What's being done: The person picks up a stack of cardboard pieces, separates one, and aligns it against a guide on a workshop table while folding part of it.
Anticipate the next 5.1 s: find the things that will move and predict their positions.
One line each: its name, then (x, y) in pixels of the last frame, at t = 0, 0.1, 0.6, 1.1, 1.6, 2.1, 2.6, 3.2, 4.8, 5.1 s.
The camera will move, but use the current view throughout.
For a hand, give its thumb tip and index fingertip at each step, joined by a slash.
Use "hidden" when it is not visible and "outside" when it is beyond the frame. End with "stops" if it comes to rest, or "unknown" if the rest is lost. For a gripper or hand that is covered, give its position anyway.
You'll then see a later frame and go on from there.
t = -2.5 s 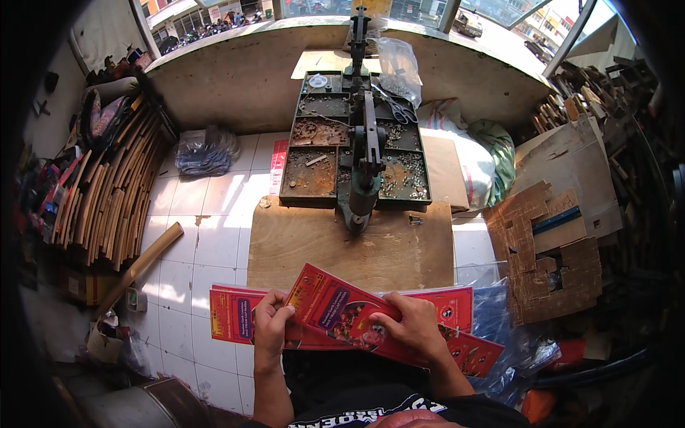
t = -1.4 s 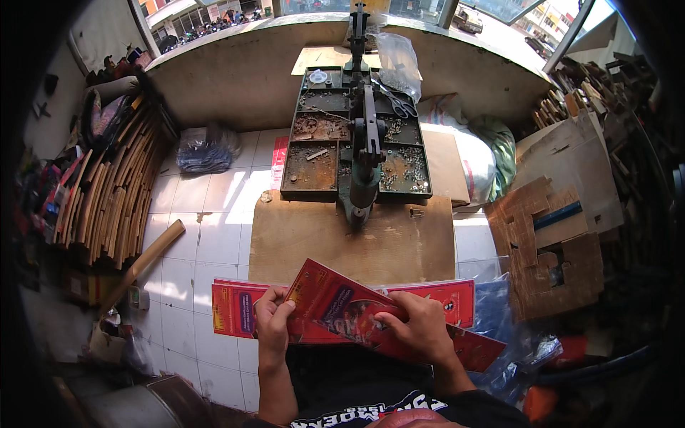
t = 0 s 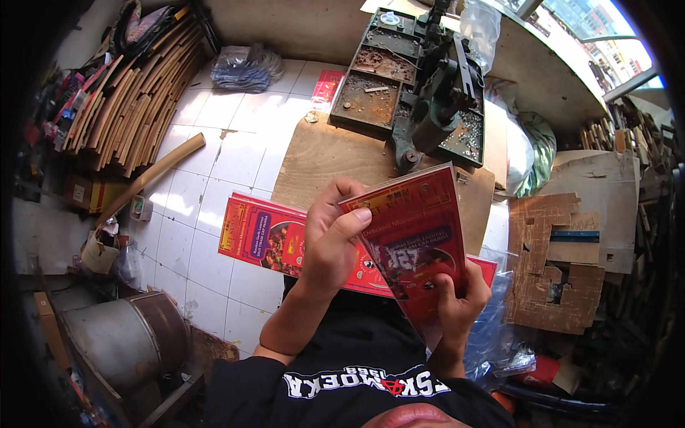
red printed cardboard strip in plastic sleeve: (420, 262) (422, 266) (426, 273) (428, 274) (427, 271) (413, 269) (412, 270) (411, 270) (403, 272) (404, 277)
left hand: (365, 212)/(364, 195) (366, 217)/(365, 199) (368, 234)/(363, 217) (360, 239)/(360, 219) (366, 235)/(363, 214) (374, 212)/(366, 202) (380, 218)/(372, 210) (379, 219)/(373, 214) (264, 176)/(255, 160) (359, 212)/(354, 204)
right hand: (436, 272)/(453, 258) (436, 273)/(455, 258) (436, 281)/(457, 267) (437, 281)/(456, 266) (438, 280)/(456, 262) (420, 278)/(444, 261) (421, 280)/(445, 263) (421, 280)/(445, 262) (420, 279)/(438, 263) (413, 278)/(431, 260)

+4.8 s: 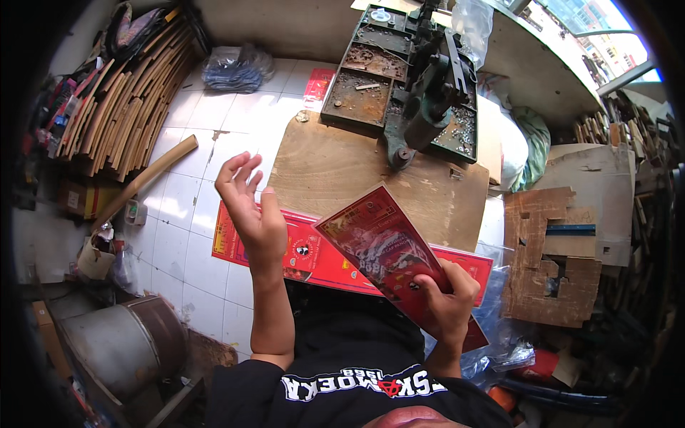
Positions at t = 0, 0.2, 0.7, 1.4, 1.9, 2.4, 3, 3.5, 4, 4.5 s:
red printed cardboard strip in plastic sleeve: (398, 270) (399, 275) (355, 279) (384, 216) (380, 193) stops
stack of red printed cardboard strips: (337, 262) (337, 262) (337, 262) (337, 262) (337, 262) (363, 256) (362, 252) stops
left hand: (257, 176)/(247, 160) (353, 211)/(348, 202) (234, 231)/(238, 235) (243, 164)/(244, 156) (225, 195)/(215, 185) (237, 202)/(236, 194) (239, 195)/(237, 184) (241, 184)/(247, 176) (216, 211)/(213, 203) (223, 213)/(215, 205)
right hand: (415, 277)/(434, 260) (409, 276)/(427, 257) (473, 269)/(496, 251) (502, 232)/(513, 218) (497, 246)/(501, 241) (488, 255)/(481, 248) (489, 250)/(494, 240) (488, 250)/(491, 240) (492, 262)/(499, 255) (491, 247)/(500, 238)

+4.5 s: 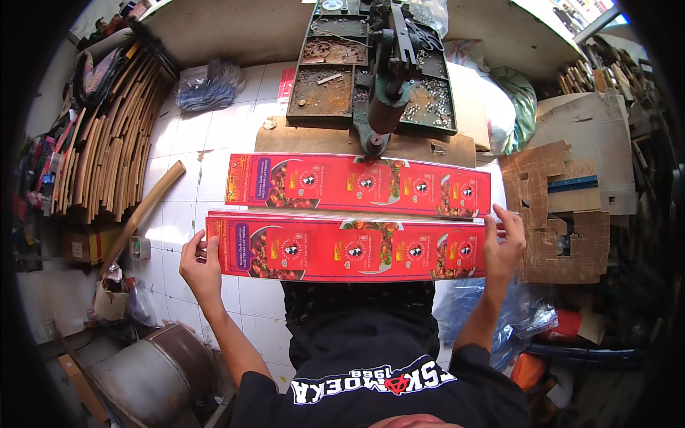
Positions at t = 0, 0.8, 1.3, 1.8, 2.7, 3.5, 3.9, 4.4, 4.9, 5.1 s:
red printed cardboard strip in plastic sleeve: hidden hidden hidden hidden hidden (349, 247) (352, 249) (351, 245) (350, 262) (357, 265)
left hand: (212, 237)/(203, 231) (482, 365)/(498, 358) outside (509, 425)/(516, 417) (246, 235)/(238, 222) (209, 238)/(202, 223) (212, 234)/(200, 224) (210, 232)/(198, 222) (149, 267)/(154, 232) (180, 249)/(171, 230)
right hand: (487, 218)/(495, 207) (430, 105)/(429, 103) (430, 103)/(431, 100) (408, 132)/(404, 129) (426, 105)/(424, 94) (443, 99)/(444, 98) (512, 225)/(507, 223) (509, 235)/(504, 232) (557, 261)/(557, 256) (558, 269)/(558, 270)

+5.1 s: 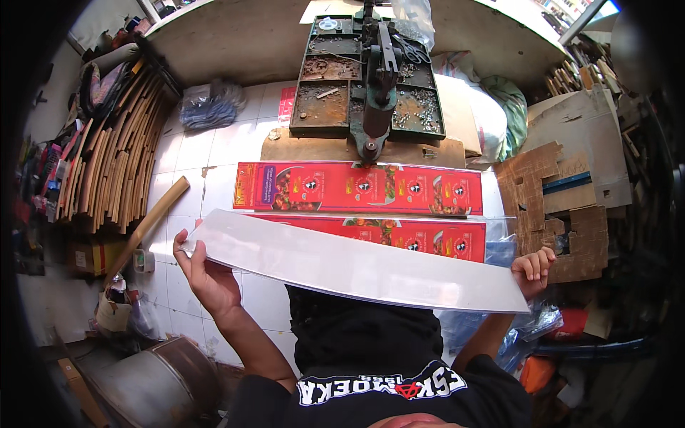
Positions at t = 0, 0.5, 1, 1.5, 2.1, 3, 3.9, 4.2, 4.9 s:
red printed cardboard strip in plastic sleeve: (359, 267) (406, 257) (415, 249) (416, 242) (419, 249) (417, 247) stops
left hand: (191, 245)/(183, 229) (322, 219)/(307, 201) (359, 187)/(348, 170) (357, 173)/(349, 161) (358, 174)/(349, 162) (351, 166)/(349, 167) stops
right hand: (553, 257)/(553, 257) (479, 248)/(463, 254) (438, 252)/(434, 265) (439, 229)/(436, 244) (439, 229)/(438, 249) (438, 228)/(442, 249) stops

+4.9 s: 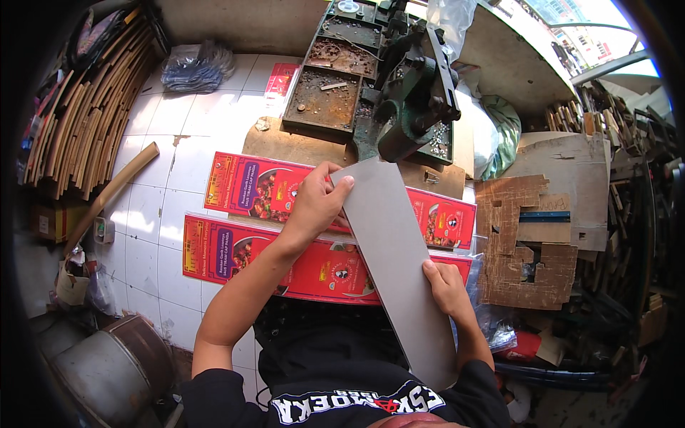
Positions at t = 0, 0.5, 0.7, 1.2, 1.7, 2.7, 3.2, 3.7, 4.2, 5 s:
red printed cardboard strip in plastic sleeve: (398, 260) (398, 261) (396, 262) (398, 268) (354, 290) (339, 292) (341, 288) (343, 290) (364, 283) (410, 262)
left hand: (351, 178)/(344, 176) (350, 179)/(344, 177) (349, 179)/(344, 178) (351, 185)/(348, 184) (323, 158)/(338, 196) (316, 157)/(319, 191) (318, 158)/(321, 192) (318, 157)/(321, 192) (300, 154)/(319, 181) (364, 171)/(362, 174)
right hand: (428, 260)/(427, 279) (429, 261)/(429, 279) (428, 259)/(426, 277) (427, 275)/(427, 293) (389, 343)/(391, 354) (411, 199)/(404, 204) (389, 158)/(386, 156) (383, 162)/(381, 153) (383, 336)/(389, 301) (432, 273)/(441, 236)

